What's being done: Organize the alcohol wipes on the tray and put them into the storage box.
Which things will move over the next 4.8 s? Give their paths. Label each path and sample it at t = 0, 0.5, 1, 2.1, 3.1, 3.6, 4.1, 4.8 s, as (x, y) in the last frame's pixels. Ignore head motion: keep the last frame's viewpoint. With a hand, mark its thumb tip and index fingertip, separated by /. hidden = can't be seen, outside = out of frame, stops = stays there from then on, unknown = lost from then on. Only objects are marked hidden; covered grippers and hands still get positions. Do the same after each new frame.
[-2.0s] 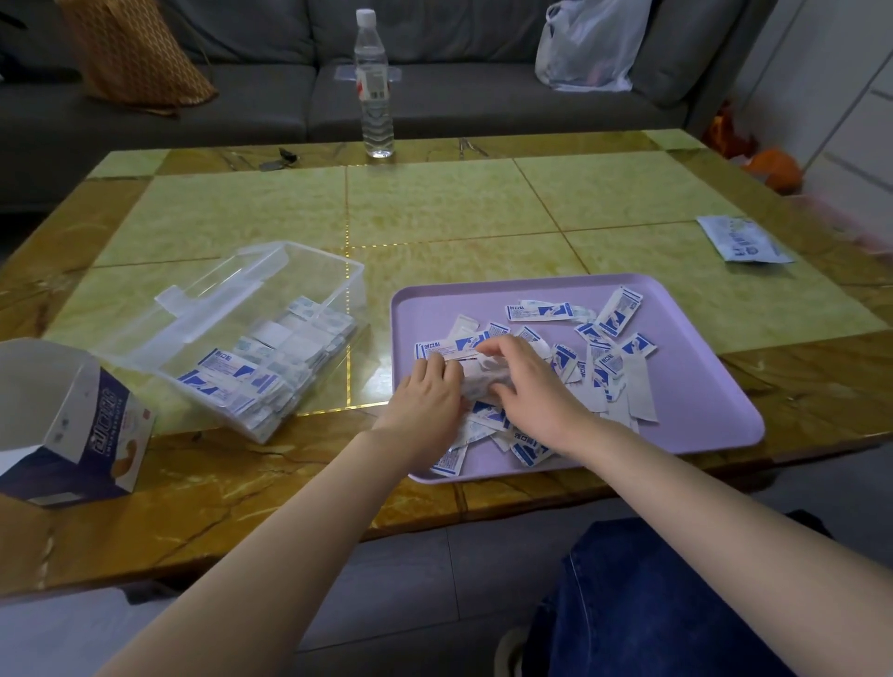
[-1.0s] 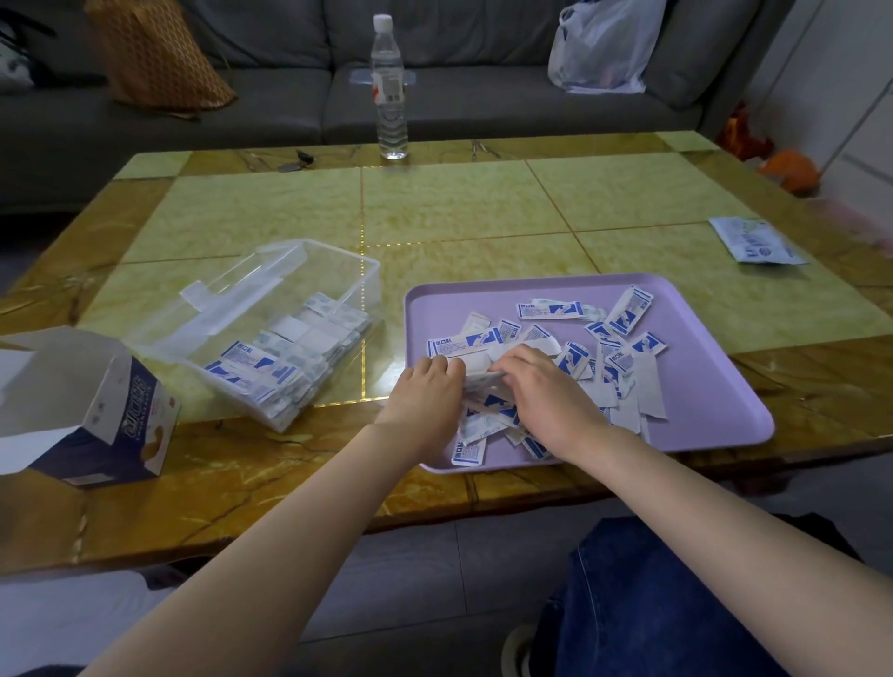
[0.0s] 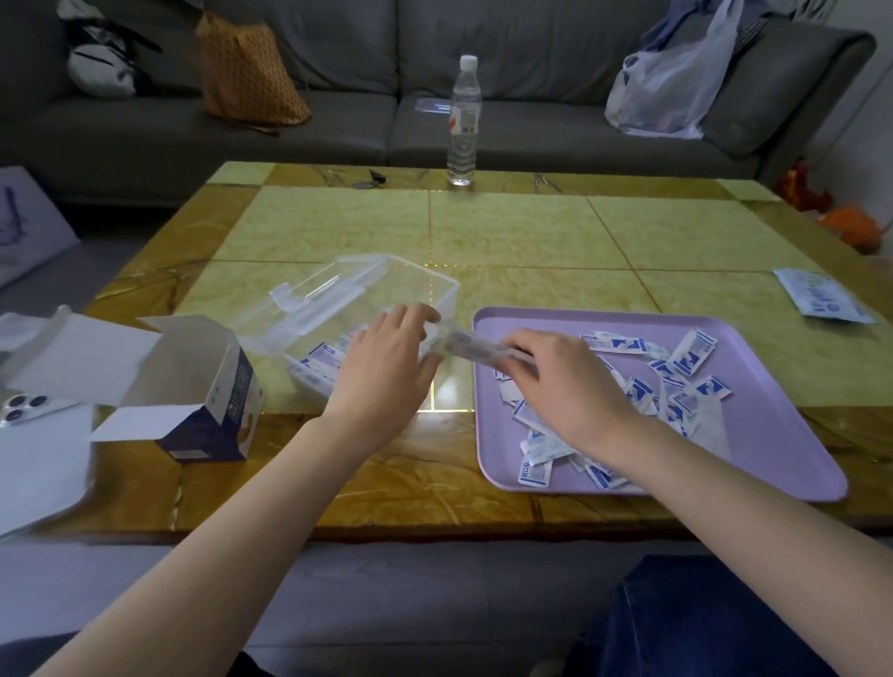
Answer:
clear plastic storage box: (356, 321) (363, 344) (361, 357) stops
stack of alcohol wipe packets: (477, 349) (410, 294) (379, 351) (382, 360) (383, 360) (384, 360) (376, 361) (383, 359)
left hand: (444, 341)/(437, 318) (368, 372)/(384, 359) (309, 373)/(302, 350) stops
right hand: (498, 348)/(497, 352) (411, 305)/(418, 315) (378, 353)/(393, 349) (368, 335)/(385, 351) (379, 368)/(387, 372) (390, 354)/(386, 367) (366, 334)/(362, 345) (390, 393)/(402, 392)

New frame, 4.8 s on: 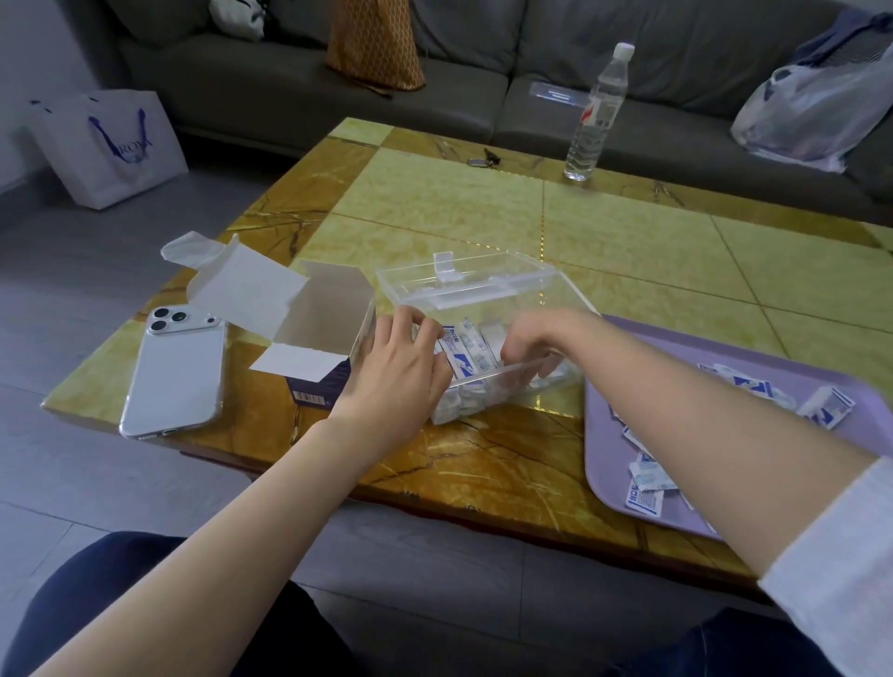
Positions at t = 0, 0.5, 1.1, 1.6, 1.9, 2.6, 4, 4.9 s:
stack of alcohol wipe packets: hidden hidden hidden (663, 412) (666, 397) (702, 374) (672, 390) (656, 416)
left hand: (440, 345)/(436, 321) (453, 337)/(451, 314) (654, 472)/(646, 419) (655, 420)/(642, 387) (647, 393)/(638, 381) (640, 411)/(627, 385) (654, 389)/(645, 377) (644, 415)/(637, 395)
right hand: (500, 381)/(506, 382) (535, 314)/(519, 296) (667, 470)/(695, 397) (674, 431)/(670, 394) (690, 403)/(680, 401) (741, 376)/(740, 375) (674, 405)/(671, 365) (664, 436)/(648, 398)

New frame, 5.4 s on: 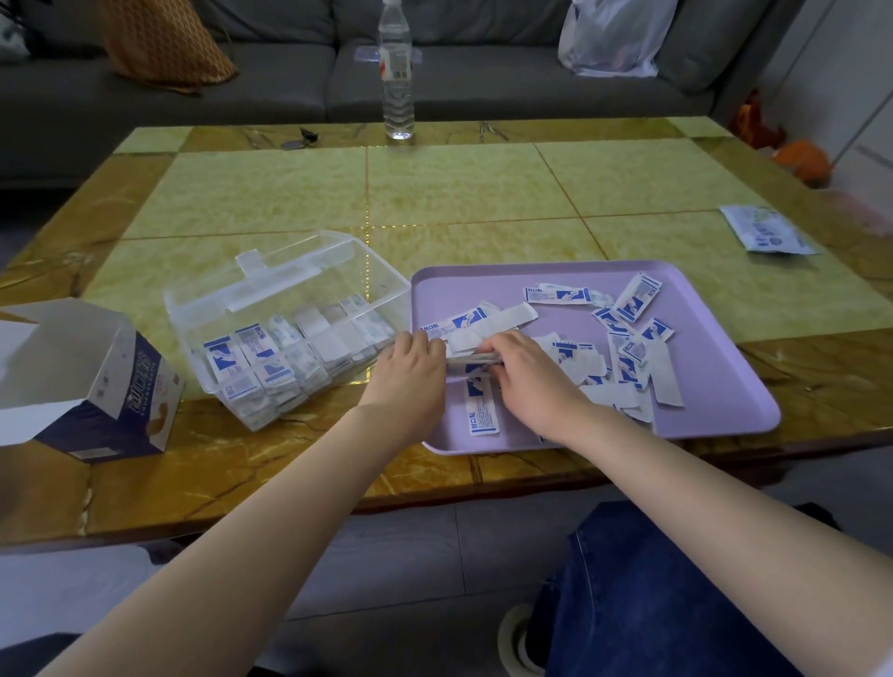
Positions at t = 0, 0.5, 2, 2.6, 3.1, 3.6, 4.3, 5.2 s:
stack of alcohol wipe packets: (469, 359) (457, 366) (378, 306) (284, 267) (313, 310) (311, 326) (314, 330) (316, 333)
left hand: (428, 369)/(434, 351) (442, 378)/(441, 358) (345, 304)/(364, 281) (213, 295)/(197, 251) (209, 370)/(191, 351) (215, 378)/(197, 354) (199, 338)/(184, 304) (310, 328)/(316, 298)
right hand: (498, 365)/(477, 349) (486, 379)/(456, 343) (359, 300)/(363, 288) (277, 251)/(314, 273) (334, 307)/(328, 307) (311, 326)/(324, 330) (320, 309)/(333, 319) (419, 275)/(415, 262)

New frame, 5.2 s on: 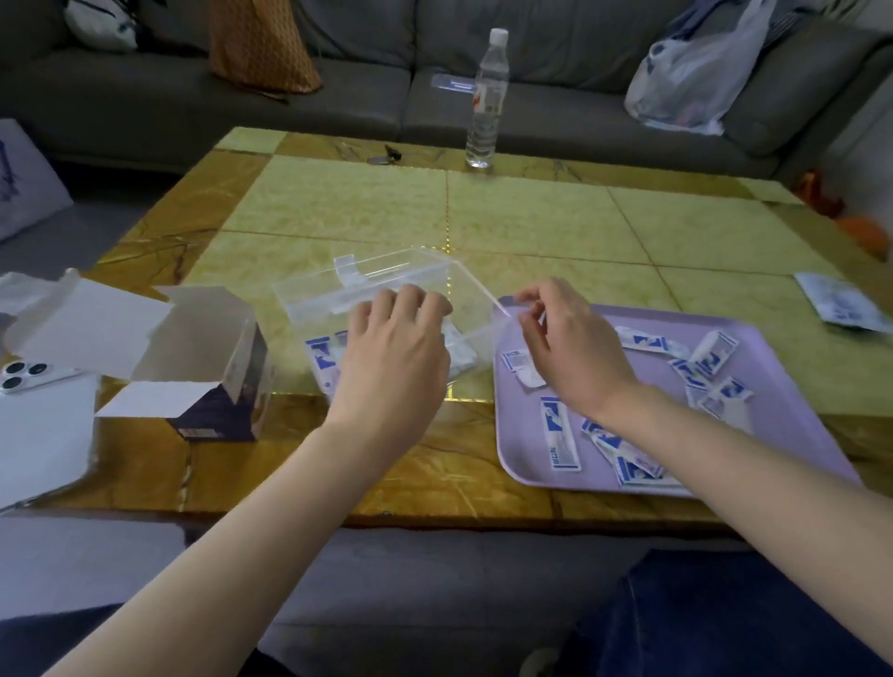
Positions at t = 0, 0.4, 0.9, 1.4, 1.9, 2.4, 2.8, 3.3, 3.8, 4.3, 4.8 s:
stack of alcohol wipe packets: hidden hidden (589, 349) (589, 363) (585, 351) (580, 388) (608, 336) (597, 371) (603, 314) (588, 400) (590, 392)
left hand: (424, 344)/(432, 316) (562, 389)/(563, 360) (575, 373)/(567, 358) (572, 362)/(579, 348) (564, 351)/(570, 325) (541, 389)/(557, 382) (586, 329)/(583, 335) (582, 359)/(576, 363) (581, 324)/(586, 308) (578, 397)/(569, 390) (582, 427)/(567, 364)
right hand: (527, 306)/(521, 293) (670, 352)/(685, 327) (624, 360)/(612, 361) (576, 369)/(610, 334) (606, 348)/(594, 337) (593, 386)/(584, 386) (622, 334)/(611, 327) (596, 392)/(593, 365) (618, 320)/(613, 306) (602, 411)/(582, 395) (608, 397)/(597, 391)

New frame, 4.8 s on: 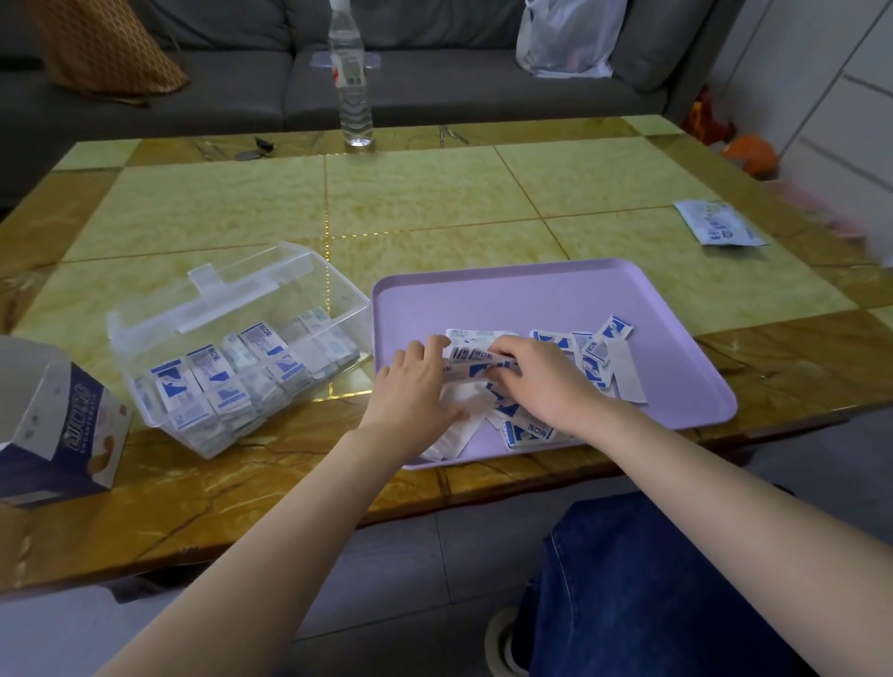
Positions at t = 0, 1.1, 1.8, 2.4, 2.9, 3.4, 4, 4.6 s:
stack of alcohol wipe packets: (472, 362) (432, 366) (431, 367) (404, 332) (285, 296) (294, 299) (304, 338) (307, 344)
left hand: (469, 398)/(447, 338) (402, 375)/(411, 356) (402, 377)/(409, 361) (372, 325)/(380, 318) (237, 277)/(259, 260) (250, 355)/(252, 360) (232, 363)/(243, 355) (229, 360)/(242, 349)
right hand: (487, 363)/(479, 359) (457, 381)/(426, 342) (449, 363)/(429, 358) (421, 325)/(398, 317) (244, 284)/(278, 296) (313, 292)/(312, 294) (304, 334)/(310, 331) (302, 319)/(305, 337)

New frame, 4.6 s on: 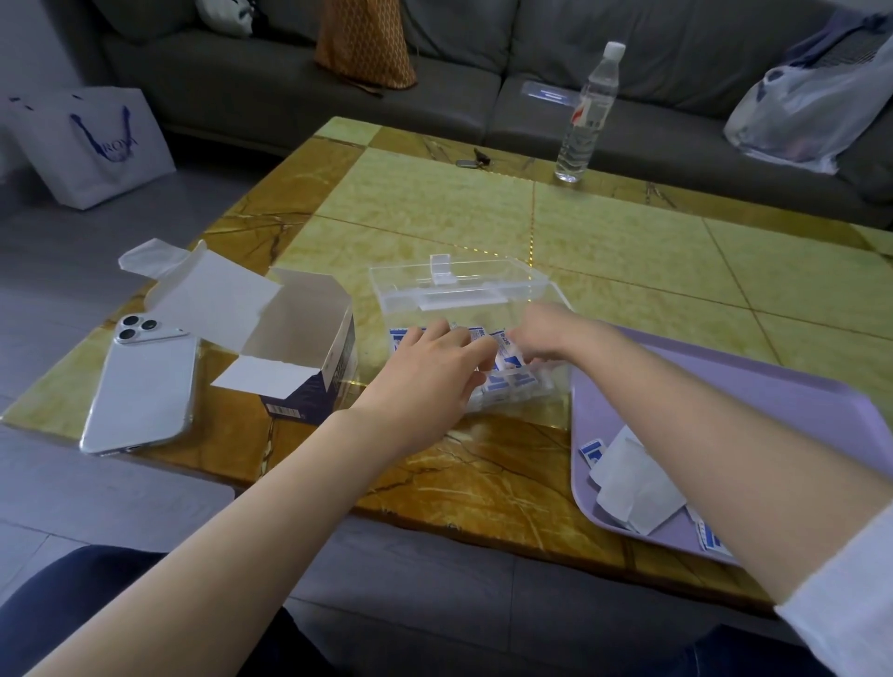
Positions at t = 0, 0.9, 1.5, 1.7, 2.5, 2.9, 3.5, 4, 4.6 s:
bunch of alcohol wipe packets: hidden hidden hidden hidden (669, 455) (691, 432) (725, 391) (731, 400) (716, 411)
left hand: (486, 359)/(493, 353) (486, 357)/(494, 351) (583, 406)/(610, 395) (681, 456)/(669, 418) (647, 496)/(616, 426) (637, 453)/(623, 434) (696, 404)/(702, 385) (692, 380)/(708, 384) (704, 415)/(709, 401)
right hand: (520, 336)/(524, 355) (523, 326)/(525, 357) (700, 355)/(696, 338) (758, 442)/(787, 456) (680, 501)/(699, 444) (723, 434)/(789, 450) (747, 383)/(754, 400) (748, 389)/(738, 399) (709, 406)/(692, 417)

